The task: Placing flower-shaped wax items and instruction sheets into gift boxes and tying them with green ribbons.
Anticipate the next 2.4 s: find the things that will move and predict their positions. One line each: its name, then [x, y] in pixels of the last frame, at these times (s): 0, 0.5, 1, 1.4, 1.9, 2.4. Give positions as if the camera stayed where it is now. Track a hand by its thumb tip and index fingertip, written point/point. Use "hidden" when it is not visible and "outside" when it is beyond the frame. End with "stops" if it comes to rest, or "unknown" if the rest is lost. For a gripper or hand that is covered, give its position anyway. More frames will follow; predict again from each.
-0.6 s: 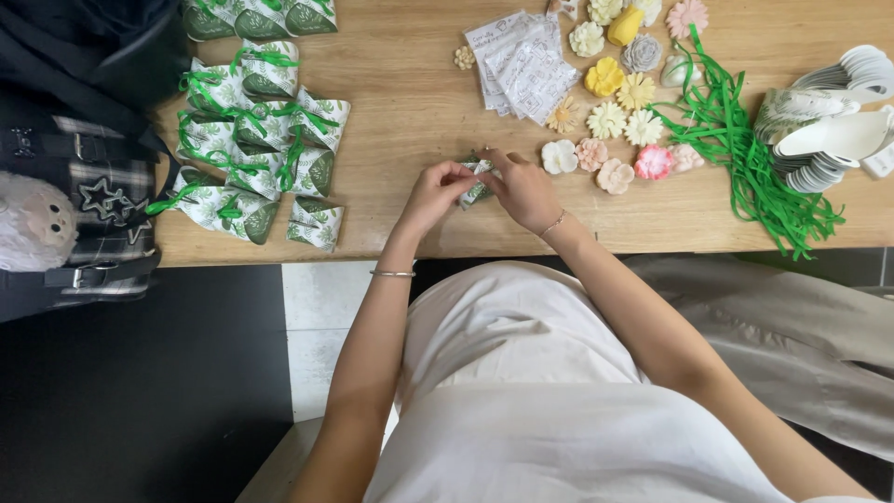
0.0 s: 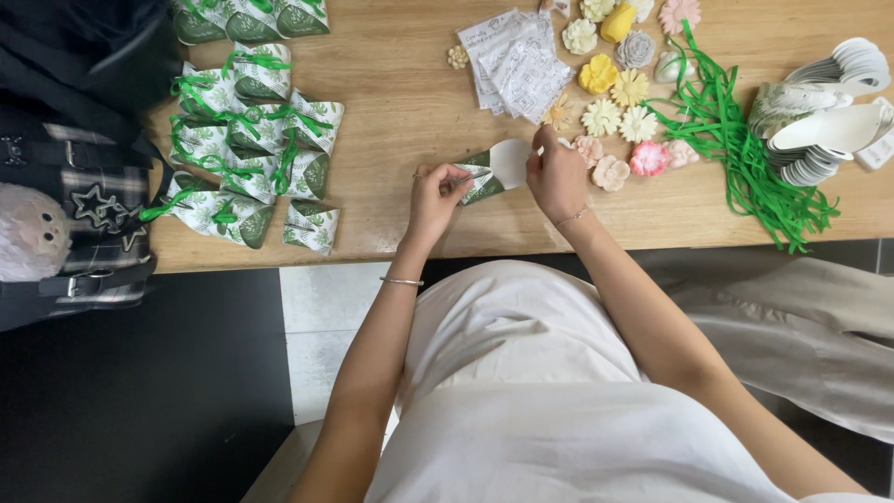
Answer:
green and white paper gift box: [486, 173] [488, 175] [494, 176] [493, 194] [508, 199] [541, 217]
wax flower in clear plastic bag: hidden hidden [493, 181] [491, 190] [506, 197] [593, 159]
left hand: [474, 184]/[467, 178] [485, 184]/[475, 177] [474, 176]/[457, 178] [474, 216]/[480, 157] [513, 224]/[499, 160] [589, 168]/[580, 138]
right hand: [535, 154]/[534, 145] [502, 166]/[512, 166] [513, 166]/[505, 166] [488, 206]/[508, 168] [510, 213]/[511, 171] [627, 155]/[619, 140]

